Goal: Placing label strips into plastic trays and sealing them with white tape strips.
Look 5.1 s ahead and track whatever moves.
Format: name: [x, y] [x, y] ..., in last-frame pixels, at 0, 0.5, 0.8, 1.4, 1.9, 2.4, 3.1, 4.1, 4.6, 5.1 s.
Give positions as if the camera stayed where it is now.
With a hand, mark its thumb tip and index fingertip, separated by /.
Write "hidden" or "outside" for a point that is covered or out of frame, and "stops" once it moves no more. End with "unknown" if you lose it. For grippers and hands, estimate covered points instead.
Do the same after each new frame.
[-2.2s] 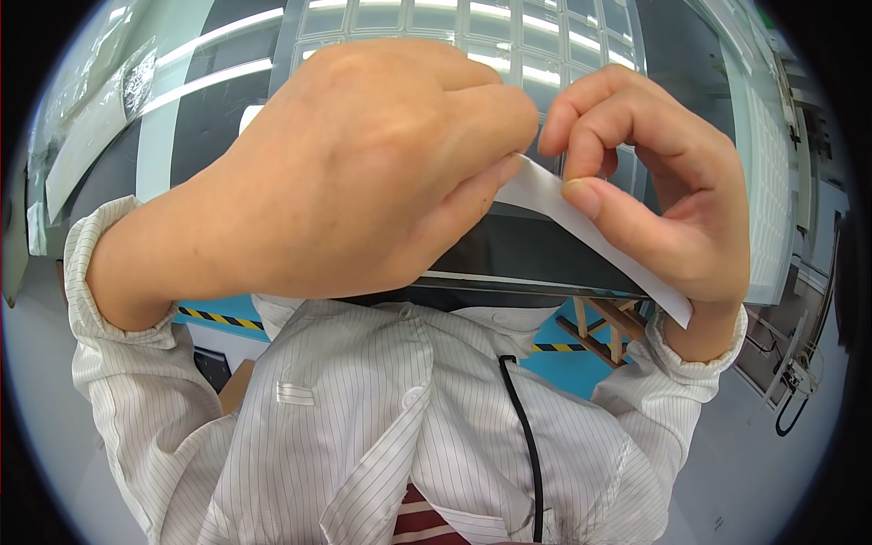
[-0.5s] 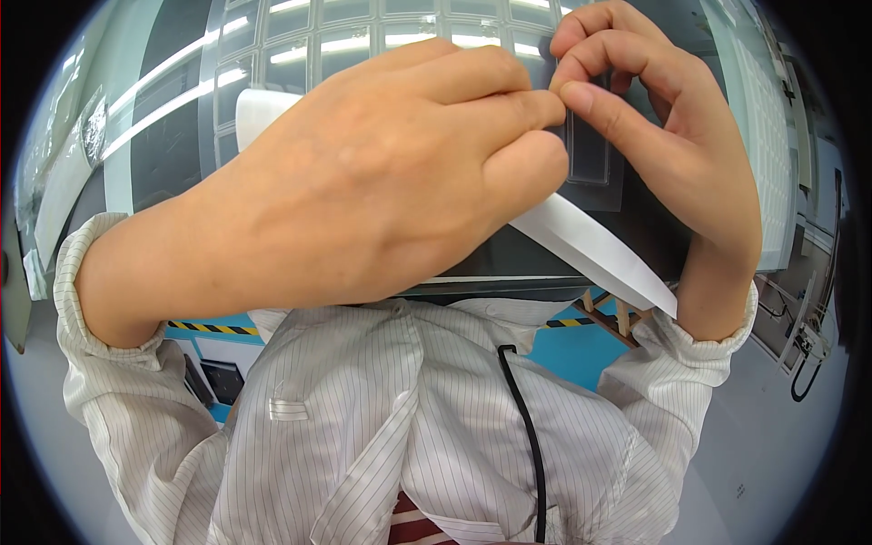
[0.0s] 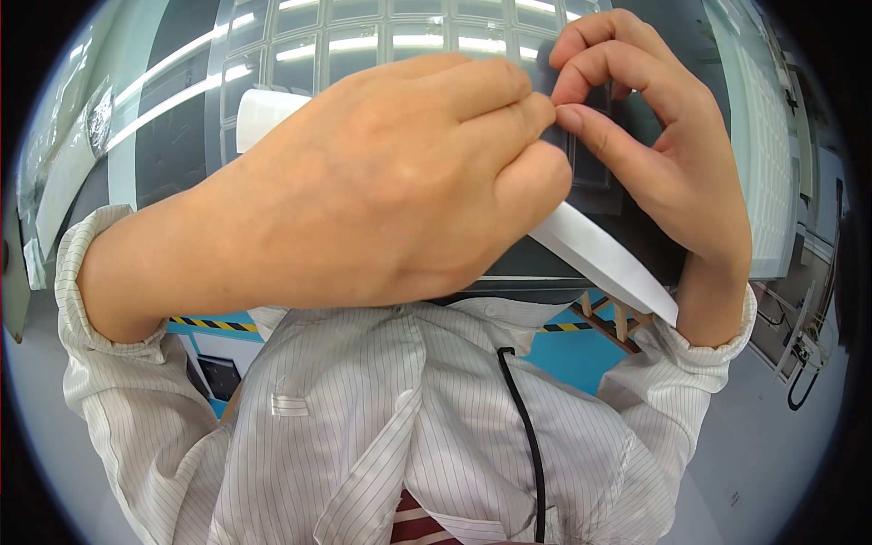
long white backing paper strip: [575, 238] [584, 252] [549, 167] [519, 193] [554, 250] [540, 245] [540, 250] [540, 243] [571, 248] [590, 250]
left hand: [464, 187]/[478, 163] [467, 200]/[486, 178] [493, 146]/[505, 116] [434, 149]/[418, 138] [481, 202]/[511, 182] [466, 184]/[490, 170] [481, 190]/[499, 177] [487, 184]/[507, 172] [517, 196]/[547, 184] [517, 195]/[541, 175]
right hand: [567, 117]/[574, 107] [561, 97]/[568, 81] [574, 164]/[567, 125] [599, 152]/[607, 141] [590, 111]/[601, 108] [570, 103]/[582, 102] [588, 114]/[597, 113] [582, 101]/[590, 99] [606, 128]/[611, 128] [600, 134]/[610, 126]

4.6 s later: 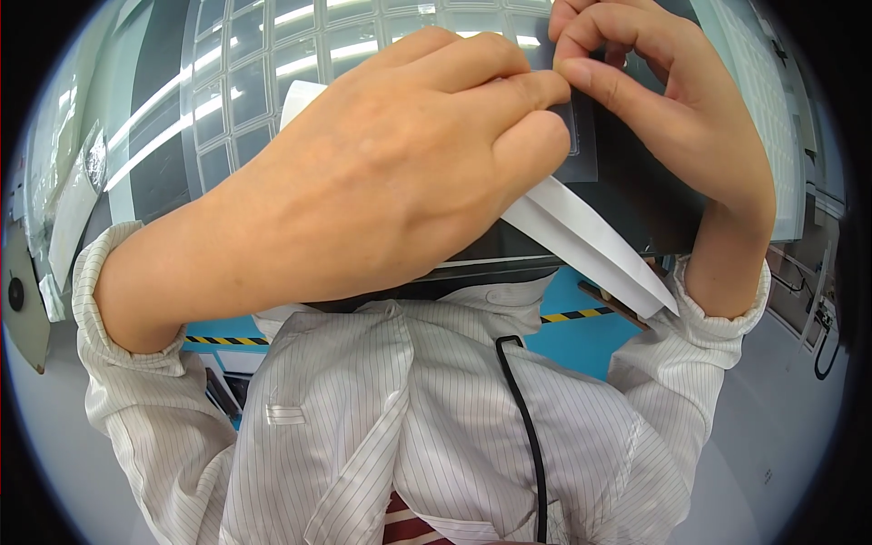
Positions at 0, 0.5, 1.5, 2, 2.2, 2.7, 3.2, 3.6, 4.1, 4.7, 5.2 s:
long white backing paper strip: [553, 217] [575, 216] [503, 239] [520, 251] [516, 248] [546, 252] [534, 236] [536, 234] [542, 155] [522, 150] [518, 174]
left hand: [487, 168]/[513, 148] [486, 167]/[506, 140] [417, 192]/[405, 160] [441, 201]/[433, 172] [438, 198]/[429, 165] [467, 199]/[467, 171] [463, 185]/[471, 162] [472, 184]/[479, 163] [456, 130]/[450, 111] [447, 116]/[446, 104] [410, 150]/[418, 124]
right hand: [570, 79]/[577, 77] [569, 89]/[578, 78] [517, 49]/[526, 40] [533, 62]/[546, 58] [530, 55]/[544, 50] [561, 75]/[564, 61] [557, 74]/[566, 69] [549, 68]/[566, 66] [581, 49]/[581, 43] [571, 53]/[576, 52] [491, 16]/[502, 22]

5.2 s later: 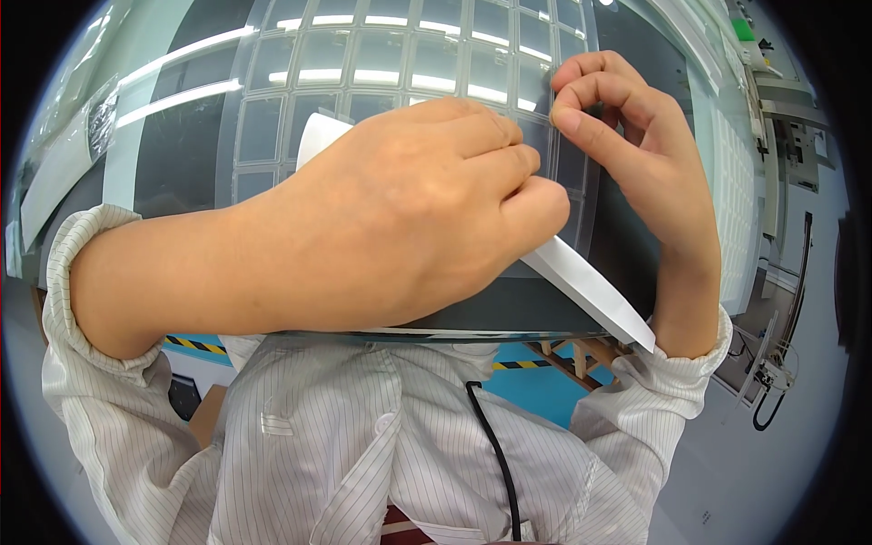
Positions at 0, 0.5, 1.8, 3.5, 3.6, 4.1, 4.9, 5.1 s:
long white backing paper strip: [559, 266] [502, 293] [538, 305] [531, 219] [539, 228] [541, 237] [552, 226] [550, 253]
left hand: [470, 219]/[491, 203] [411, 249]/[419, 227] [479, 246]/[473, 224] [467, 164]/[479, 158] [478, 168]/[497, 161] [485, 177]/[499, 169] [495, 173]/[506, 155] [461, 196]/[483, 181]
right hand: [564, 121]/[567, 125] [505, 115]/[514, 117] [556, 129]/[565, 123] [571, 118]/[579, 119] [570, 123]/[576, 124] [599, 178]/[592, 161] [550, 121]/[554, 110] [573, 140]/[579, 129]

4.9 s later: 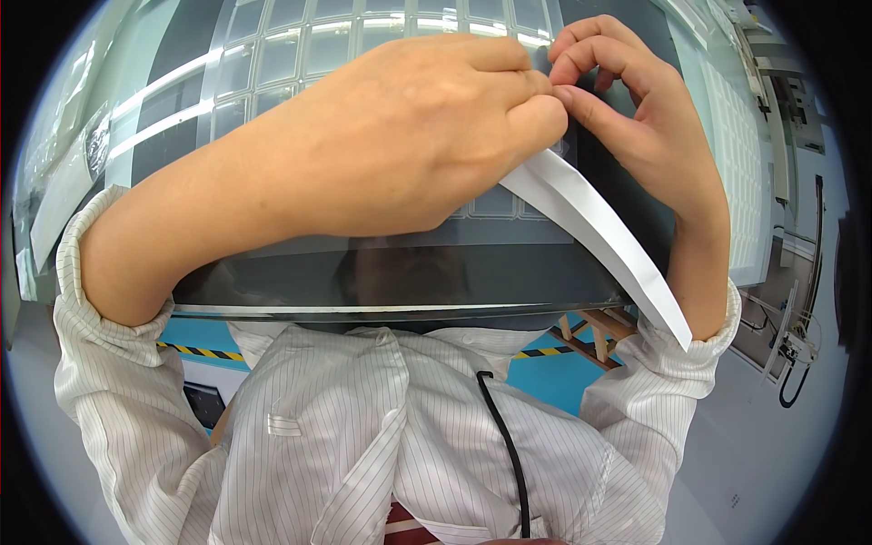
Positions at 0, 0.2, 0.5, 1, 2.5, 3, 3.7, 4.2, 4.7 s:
long white backing paper strip: [556, 191] [559, 217] [583, 234] [585, 237] [389, 299] [354, 253] [354, 239] [366, 232] [370, 265]
left hand: [494, 148]/[501, 129] [465, 175]/[484, 156] [481, 197]/[495, 178] [475, 186]/[495, 169] [321, 282]/[321, 275] [294, 240]/[291, 232] [304, 221]/[295, 206] [314, 207]/[304, 182] [312, 239]/[296, 219]
right hand: [538, 92]/[540, 81] [563, 107]/[567, 96] [568, 99]/[575, 98] [528, 85]/[551, 63] [407, 120]/[416, 112] [344, 111]/[358, 106] [351, 109]/[361, 103] [363, 110]/[357, 104] [362, 110]/[363, 97]

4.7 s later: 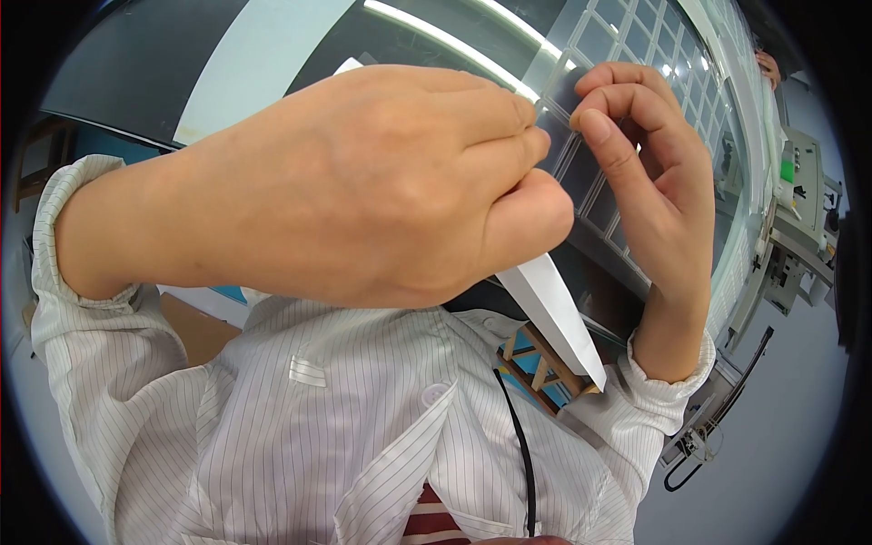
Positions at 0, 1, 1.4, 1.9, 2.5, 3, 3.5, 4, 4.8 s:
long white backing paper strip: [534, 286] hidden hidden outside outside outside hidden hidden outside
clear plastic grid tray sheet: [620, 52] [620, 52] [675, 135] [664, 158] [644, 235] [663, 241] [701, 294] [734, 307] [702, 278]
left hand: [455, 210]/[462, 181] outside outside outside outside outside unknown
right hand: [579, 125]/[583, 113] [713, 276]/[717, 238] [701, 259]/[696, 223] [642, 298]/[639, 267] [639, 354]/[635, 332] [675, 344]/[667, 345] [733, 367]/[731, 358] [746, 384]/[744, 379] [702, 346]/[701, 357]

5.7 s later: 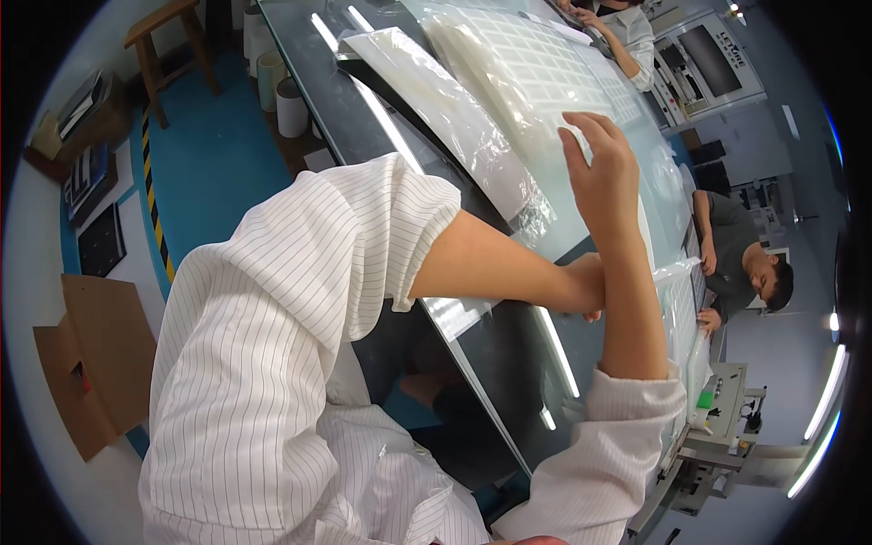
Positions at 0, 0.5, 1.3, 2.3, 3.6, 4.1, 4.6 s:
long white backing paper strip: [670, 271] [658, 265] [637, 256] [629, 241] [614, 220] [632, 247] [632, 260]
clear plastic grid tray sheet: [545, 75] [545, 75] [656, 81] [563, 411] [575, 404] stops
left hand: [628, 288]/[619, 295] [633, 287]/[622, 296] [622, 250]/[617, 272] [614, 227]/[603, 236] [604, 204]/[590, 210] [607, 231]/[597, 239] [612, 250]/[600, 256]
right hand: [570, 137]/[571, 120] [531, 111]/[532, 94] [762, 141]/[755, 133] [538, 498]/[550, 496] unknown

